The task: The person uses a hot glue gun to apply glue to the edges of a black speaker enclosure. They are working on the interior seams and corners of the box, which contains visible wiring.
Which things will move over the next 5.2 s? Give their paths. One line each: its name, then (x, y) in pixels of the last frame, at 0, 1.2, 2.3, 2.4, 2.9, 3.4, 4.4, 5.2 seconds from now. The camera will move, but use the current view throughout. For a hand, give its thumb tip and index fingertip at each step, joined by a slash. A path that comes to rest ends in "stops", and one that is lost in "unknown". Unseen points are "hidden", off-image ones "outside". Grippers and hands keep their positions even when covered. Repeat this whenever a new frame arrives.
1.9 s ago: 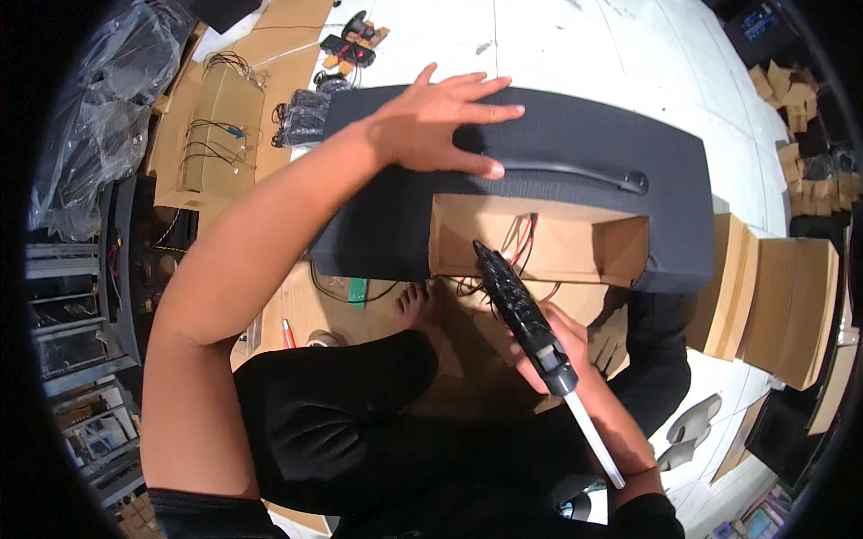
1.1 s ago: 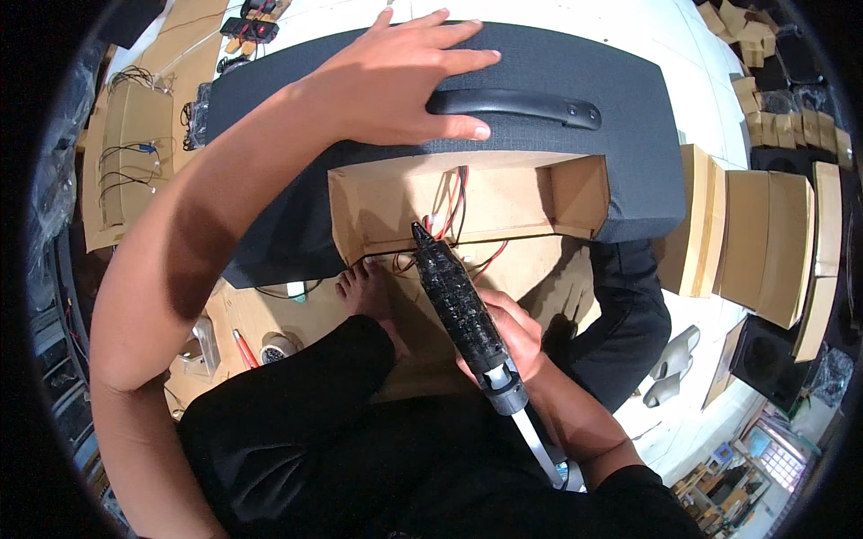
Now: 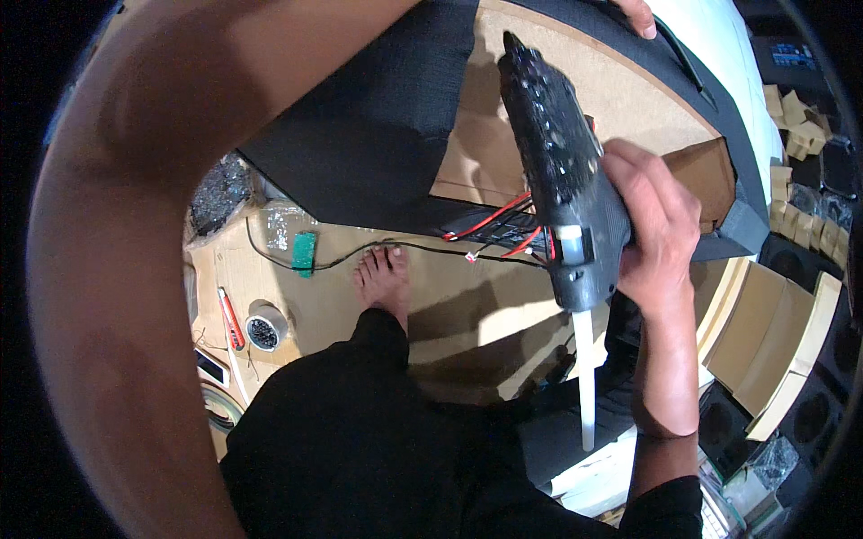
black hot glue gun: (566, 182) (530, 134) (533, 135) (536, 135) (545, 140) (550, 143) (576, 153) (596, 158)
black speaker enclosure with handle: (492, 115) (465, 112) (461, 115) (461, 115) (464, 117) (468, 116) (485, 118) (488, 120)
left hand: (430, 219)/(413, 193) (398, 258)/(377, 248) (393, 256)/(373, 248) (394, 251)/(374, 243) (392, 255)/(372, 249) stops
right hand: (590, 210)/(599, 159) (577, 158)/(576, 125) (577, 160)/(577, 126) (579, 160)/(579, 124) (587, 163)/(584, 127) (590, 172)/(589, 131) (610, 182)/(612, 145) (617, 188)/(626, 158)

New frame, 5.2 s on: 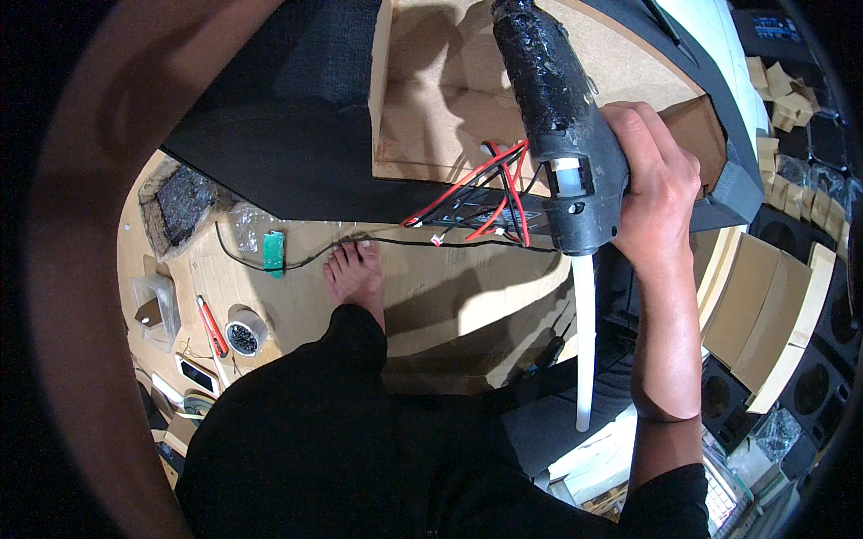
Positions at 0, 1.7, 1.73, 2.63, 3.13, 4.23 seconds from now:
black hot glue gun: (564, 125) (543, 132) (544, 132) (557, 135) (569, 139) (596, 146)
right hand: (590, 157)/(597, 122) (570, 165)/(581, 128) (570, 165)/(581, 128) (580, 171)/(592, 136) (594, 178)/(601, 143) (606, 185)/(622, 152)

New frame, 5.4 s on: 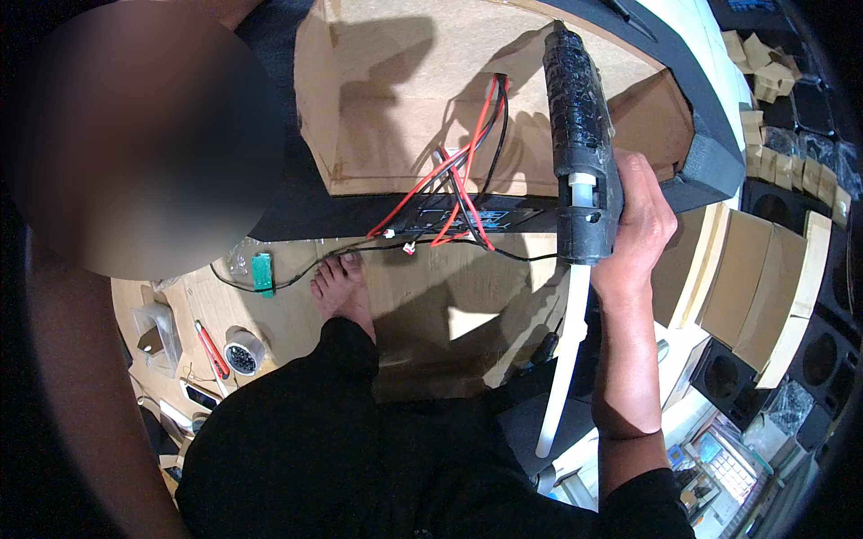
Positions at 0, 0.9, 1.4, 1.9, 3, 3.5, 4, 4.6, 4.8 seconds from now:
black hot glue gun: (581, 146) (600, 149) (627, 186) (599, 163) (602, 162) (593, 159) (631, 170) (620, 164) (622, 164)
black speaker enclosure with handle: (445, 105) (453, 103) (489, 93) (489, 91) (489, 92) (490, 91) (491, 96) stops
left hand: (354, 272)/(334, 267) (360, 235)/(339, 223) outside outside outside outside outside outside outside
right hand: (580, 185)/(598, 158) (576, 195)/(608, 169) (552, 232)/(580, 174) (528, 206)/(549, 161) (526, 198)/(546, 163) (526, 198)/(546, 164) (559, 191)/(584, 163) (548, 184)/(568, 164) (548, 183)/(566, 162)

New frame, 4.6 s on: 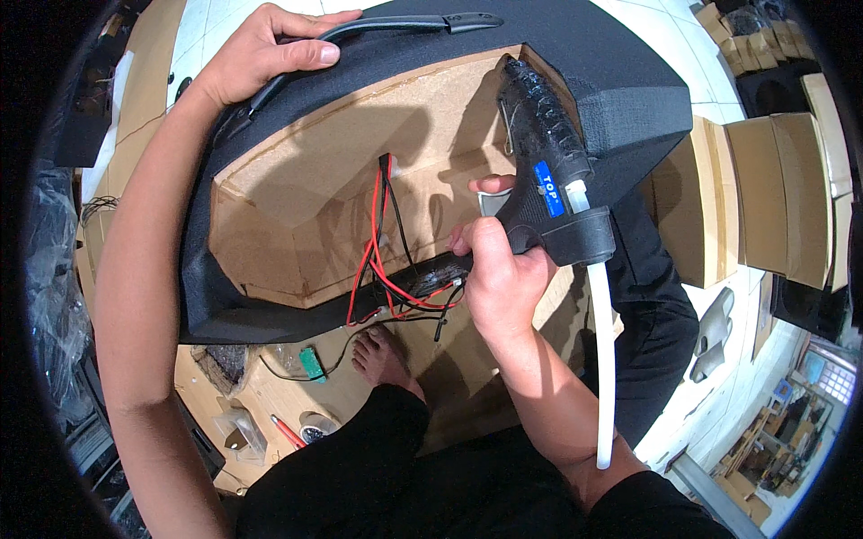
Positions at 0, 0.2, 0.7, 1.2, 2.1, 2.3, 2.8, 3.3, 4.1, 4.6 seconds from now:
black hot glue gun: (545, 162) (545, 161) (545, 161) (536, 164) (518, 169) (511, 171) (493, 179) (521, 179) (539, 166) (535, 167)
right hand: (479, 220)/(493, 190) (477, 220)/(488, 190) (476, 221)/(486, 191) (462, 228)/(480, 195) (461, 238)/(468, 207) (457, 241)/(462, 209) (442, 250)/(445, 216) (460, 248)/(468, 207) (493, 222)/(504, 196) (486, 224)/(505, 216)

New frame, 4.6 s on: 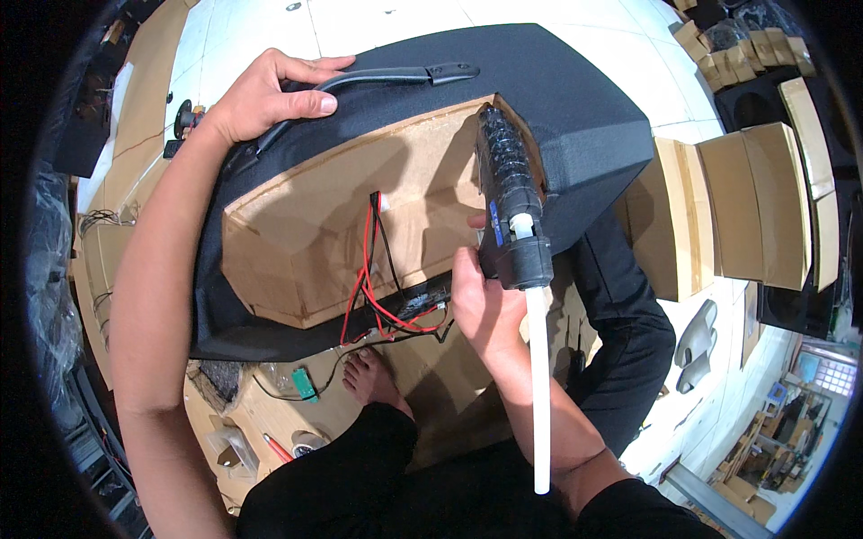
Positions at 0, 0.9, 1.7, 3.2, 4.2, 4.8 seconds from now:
black hot glue gun: (510, 199) (499, 200) (500, 199) (504, 200) (493, 210) (502, 207)
right hand: (466, 252)/(483, 244) (462, 253)/(480, 244) (468, 250)/(484, 229) (466, 253)/(485, 246) (488, 262)/(509, 242) (492, 254)/(523, 240)

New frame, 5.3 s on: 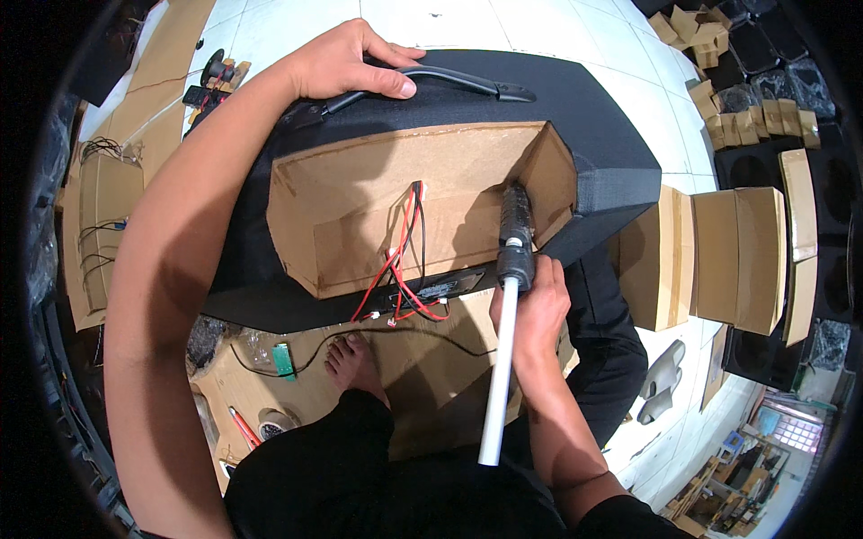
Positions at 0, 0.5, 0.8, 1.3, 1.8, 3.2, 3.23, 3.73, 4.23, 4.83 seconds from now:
black hot glue gun: (515, 234) (520, 227) (524, 225) (517, 257) (512, 267) (512, 282) (508, 282) (501, 317) (497, 319) (492, 315)
black speaker enclosure with handle: (423, 183) (423, 184) (422, 187) (420, 192) hidden (421, 219) (422, 222) (434, 247) (442, 246) (448, 246)
right hand: (514, 281)/(532, 270) (511, 279)/(534, 265) (515, 277)/(536, 267) (513, 307)/(533, 274) (514, 312)/(534, 291) (510, 330)/(529, 304) (507, 329)/(528, 304) (494, 355)/(520, 343) (493, 361)/(518, 351) (499, 361)/(521, 357)

